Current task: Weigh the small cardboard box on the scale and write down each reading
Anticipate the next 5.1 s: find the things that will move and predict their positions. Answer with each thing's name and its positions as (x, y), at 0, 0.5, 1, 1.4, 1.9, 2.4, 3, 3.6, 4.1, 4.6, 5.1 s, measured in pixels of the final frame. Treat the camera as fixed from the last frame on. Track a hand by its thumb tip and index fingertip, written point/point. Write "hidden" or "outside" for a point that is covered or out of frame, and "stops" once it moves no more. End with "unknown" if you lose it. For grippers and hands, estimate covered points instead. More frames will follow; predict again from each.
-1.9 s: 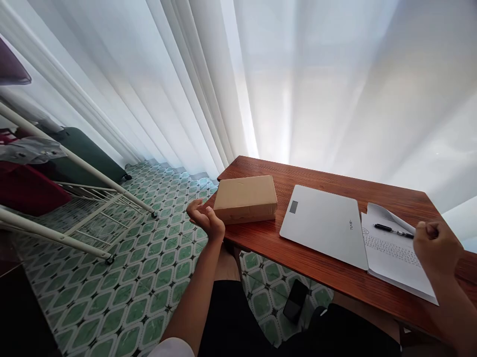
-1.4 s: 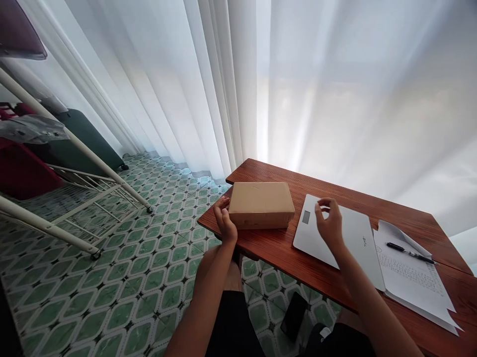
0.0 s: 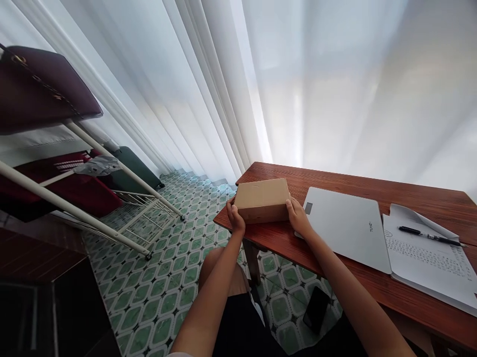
small brown cardboard box: (262, 199) (262, 199) (263, 199) (263, 200) (262, 199) (261, 198) (261, 198) (262, 199) (270, 189) (322, 187) (352, 204)
left hand: (233, 206)/(235, 199) (233, 206)/(236, 199) (235, 207)/(235, 199) (236, 206)/(235, 195) (235, 205)/(236, 195) (234, 207)/(235, 195) (232, 205)/(234, 199) (234, 207)/(235, 202) (239, 199)/(241, 195) (287, 191)/(286, 185) (314, 203)/(313, 195)
right hand: (287, 199)/(282, 193) (287, 200)/(282, 193) (288, 201)/(283, 194) (289, 201)/(283, 196) (289, 203)/(283, 194) (289, 202)/(285, 193) (289, 203)/(286, 193) (289, 203)/(287, 193) (302, 197)/(300, 183) (365, 204)/(358, 192) (405, 227)/(390, 216)

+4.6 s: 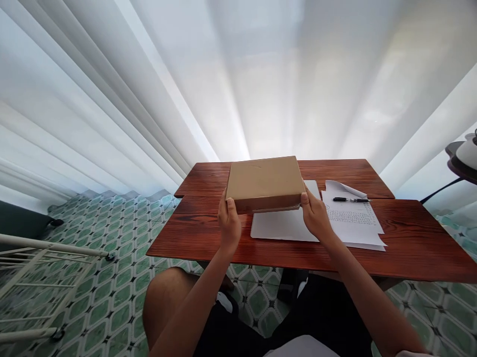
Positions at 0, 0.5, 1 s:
small brown cardboard box: (265, 183) (295, 193) (297, 197)
left hand: (228, 198)/(230, 189) (261, 203)/(261, 192) (265, 207)/(263, 195)
right hand: (303, 192)/(298, 180) (335, 203)/(325, 195) (335, 208)/(325, 202)

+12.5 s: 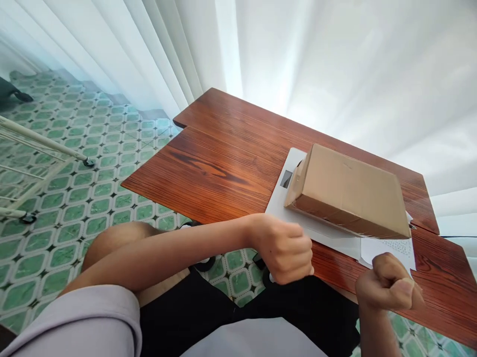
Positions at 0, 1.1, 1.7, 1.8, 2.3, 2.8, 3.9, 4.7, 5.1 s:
small brown cardboard box: (348, 191) (354, 196) (351, 193) (352, 192) (340, 177) (283, 160) (235, 164) stops
left hand: (315, 271)/(288, 260) (309, 188)/(297, 166) (306, 183)/(297, 164) (305, 181)/(297, 162) (286, 165)/(281, 144) (221, 153)/(220, 134) (176, 159)/(179, 144) (174, 164)/(177, 147) (176, 168)/(176, 150)
right hand: (403, 277)/(380, 290) (402, 237)/(391, 213) (410, 232)/(391, 209) (413, 230)/(394, 207) (401, 215)/(389, 188) (342, 190)/(336, 163) (282, 179)/(279, 161) (277, 184)/(277, 166) (271, 190)/(275, 168)

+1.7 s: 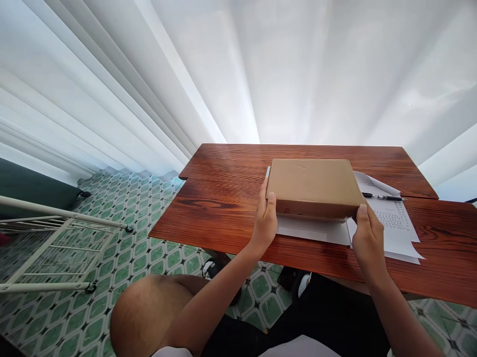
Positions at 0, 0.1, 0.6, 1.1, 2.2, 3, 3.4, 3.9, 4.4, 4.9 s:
small brown cardboard box: (313, 187) (313, 187) (292, 179) (248, 180) (222, 194) stops
left hand: (270, 192)/(265, 179) (268, 190)/(264, 178) (244, 185)/(242, 170) (199, 191)/(201, 178) (177, 204)/(179, 193) (177, 208)/(179, 196) (179, 211)/(178, 198) (170, 195)/(138, 159) (326, 223)/(357, 184) (411, 282)/(427, 269)
right hand: (364, 204)/(355, 189) (365, 202)/(355, 187) (337, 193)/(333, 174) (283, 189)/(283, 170) (249, 195)/(250, 181) (249, 199)/(251, 185) (246, 206)/(250, 187) (260, 216)/(259, 180) (341, 232)/(323, 219) (404, 198)/(392, 196)

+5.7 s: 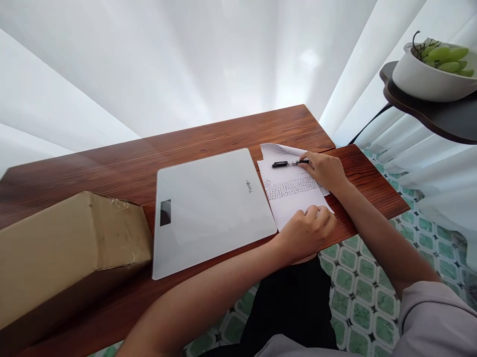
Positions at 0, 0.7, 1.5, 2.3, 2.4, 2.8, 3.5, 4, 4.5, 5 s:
black ballpoint pen: (291, 164) (305, 193) (301, 196) (301, 196) (301, 195) (300, 196) (301, 193) (303, 193) (302, 193) (315, 193)
left hand: (323, 223)/(324, 215) (330, 232)/(325, 235) (333, 234)/(326, 242) stops
right hand: (300, 163)/(302, 161) (283, 188)/(281, 188) (275, 194)/(283, 202) (275, 194)/(284, 201) (276, 194)/(285, 201) (274, 194)/(284, 201) (275, 192)/(285, 200) (276, 192)/(286, 200) (276, 192)/(285, 199) (284, 180)/(288, 188)

